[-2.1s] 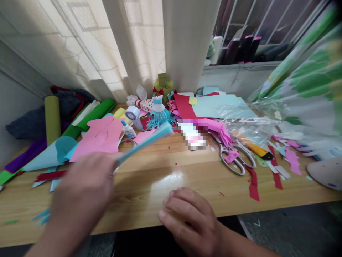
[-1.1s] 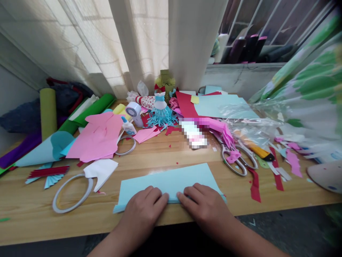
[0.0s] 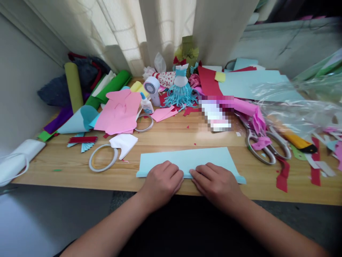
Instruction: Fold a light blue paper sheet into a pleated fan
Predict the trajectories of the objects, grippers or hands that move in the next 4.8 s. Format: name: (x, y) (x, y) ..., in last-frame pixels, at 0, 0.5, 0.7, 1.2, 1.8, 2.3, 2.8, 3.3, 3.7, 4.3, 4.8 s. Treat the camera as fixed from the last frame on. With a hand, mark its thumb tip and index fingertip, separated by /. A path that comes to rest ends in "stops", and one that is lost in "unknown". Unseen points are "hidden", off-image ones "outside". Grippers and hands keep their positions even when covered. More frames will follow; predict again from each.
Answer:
light blue pleated paper sheet: (187, 162) (186, 161) (185, 160) (184, 161) (182, 161) (182, 162) (180, 165) (182, 166) (157, 154) (186, 164) (181, 166)
left hand: (181, 177)/(181, 177) (179, 175)/(180, 175) (174, 174)/(179, 175) (173, 175)/(181, 173) (175, 182)/(180, 175) (157, 184)/(167, 178) (136, 192)/(148, 185) (136, 191)/(143, 185) (165, 184)/(164, 175) (181, 174)/(180, 176) (177, 181)/(187, 176)
right hand: (195, 177)/(191, 172) (198, 177)/(189, 171) (198, 174)/(190, 170) (197, 175)/(189, 170) (186, 192)/(180, 174) (193, 195)/(190, 170) (225, 185)/(224, 162) (219, 177)/(212, 169) (199, 180)/(189, 170) (210, 185)/(199, 179) (207, 175)/(195, 171)

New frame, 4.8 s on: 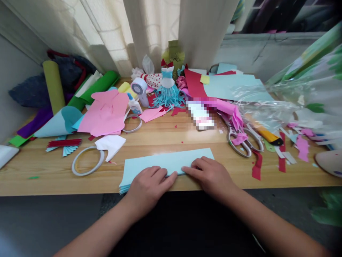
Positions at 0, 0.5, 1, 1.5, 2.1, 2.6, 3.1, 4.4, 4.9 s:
light blue pleated paper sheet: (169, 164) (170, 162) (170, 163) (169, 164) (169, 166) (166, 129) (181, 154) (172, 162) (172, 161)
left hand: (165, 179)/(175, 173) (159, 170)/(174, 173) (166, 175)/(171, 172) (150, 184)/(163, 174) (120, 195)/(132, 175) (164, 173)/(163, 162) (164, 171)/(173, 168) (170, 168)/(169, 172) (175, 165)/(164, 171)
right hand: (193, 171)/(183, 168) (190, 168)/(182, 172) (185, 180)/(176, 169) (186, 193)/(185, 167) (199, 188)/(197, 168) (184, 161)/(177, 152) (177, 184)/(168, 177) (185, 166)/(190, 169) (185, 168)/(189, 168)

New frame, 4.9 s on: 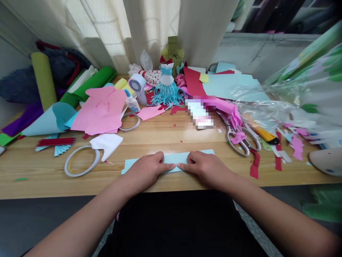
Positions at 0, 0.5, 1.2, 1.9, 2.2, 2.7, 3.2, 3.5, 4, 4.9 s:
light blue pleated paper sheet: (171, 161) (171, 161) (173, 162) (172, 165) (172, 166) (173, 124) (168, 163) (170, 166) (170, 164) (172, 164)
left hand: (174, 165)/(163, 170) (169, 173)/(175, 169) (143, 175)/(158, 169) (115, 184)/(127, 177) (117, 182)/(127, 174) (165, 166)/(162, 154) (168, 172)/(171, 170) (167, 176)/(170, 174) (153, 167)/(165, 169) (155, 168)/(171, 170)
right hand: (184, 168)/(188, 167) (186, 170)/(181, 164) (200, 184)/(201, 162) (217, 171)/(216, 160) (186, 178)/(177, 168) (166, 175)/(162, 170) (189, 175)/(182, 169) (189, 174)/(184, 174) (185, 166)/(186, 170) (180, 168)/(189, 170)

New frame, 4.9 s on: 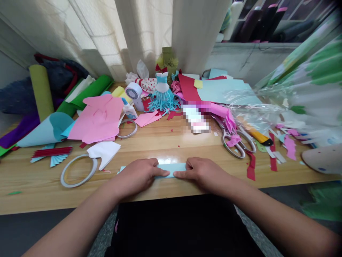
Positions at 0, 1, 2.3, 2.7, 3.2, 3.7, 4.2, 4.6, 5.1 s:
light blue pleated paper sheet: (170, 170) (168, 171) (178, 163) (181, 165) (179, 164) stops
left hand: (153, 175)/(169, 176) (152, 181)/(159, 176) (160, 170)/(161, 169) (159, 173)/(162, 177) (156, 172)/(168, 167) (158, 174)/(168, 168) (153, 177)/(168, 169) (149, 173)/(164, 168) (150, 171)/(165, 166)
right hand: (178, 174)/(187, 175) (193, 186)/(185, 174) (192, 168)/(188, 166) (190, 168)/(190, 173) (189, 166)/(190, 171) (190, 165)/(190, 170) (190, 166)/(195, 166) (200, 164)/(204, 165) (200, 163)/(205, 165)

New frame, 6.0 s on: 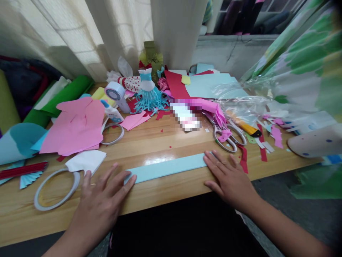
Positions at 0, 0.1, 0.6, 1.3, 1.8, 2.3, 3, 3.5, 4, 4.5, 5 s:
light blue pleated paper sheet: (170, 167) (170, 168) (172, 170) (142, 138) (166, 172) (165, 172) (167, 170) (167, 170) (167, 169) (165, 173) (164, 173)
left hand: (117, 192)/(135, 179) (112, 196)/(130, 182) (113, 195)/(125, 182) (155, 162)/(154, 160) (149, 181)/(158, 169) (159, 183)/(162, 181) (153, 173)/(167, 174) (158, 179)/(164, 172) (154, 176)/(166, 172) (152, 185)/(164, 173) (158, 185)/(163, 175)
right hand: (206, 179)/(203, 158) (210, 178)/(207, 156) (215, 171)/(205, 165) (165, 207)/(152, 197) (184, 167)/(176, 163) (181, 174)/(173, 168) (182, 165)/(172, 170) (179, 165)/(171, 169) (185, 163)/(171, 168) (180, 170)/(173, 171) (176, 187)/(164, 176)

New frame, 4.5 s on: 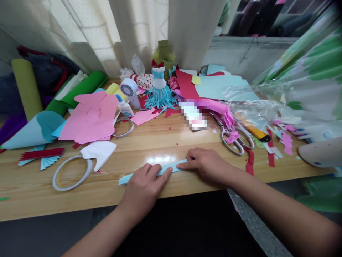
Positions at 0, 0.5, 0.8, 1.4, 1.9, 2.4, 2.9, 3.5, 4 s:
light blue pleated paper sheet: (171, 168) (170, 167) (170, 168) (171, 168) (167, 169) (167, 170) (146, 147) (172, 158) (172, 169)
left hand: (158, 178)/(171, 168) (163, 178)/(169, 169) (163, 180)/(169, 170) (146, 186)/(157, 175) (118, 198)/(130, 184) (118, 195)/(127, 185) (155, 180)/(153, 169) (160, 164)/(166, 161) (162, 174)/(164, 174)
right hand: (186, 166)/(178, 166) (181, 181)/(170, 170) (175, 195)/(172, 170) (197, 185)/(194, 162) (208, 177)/(206, 156) (202, 169)/(198, 157) (181, 167)/(177, 165) (188, 176)/(179, 169) (189, 169)/(184, 170)

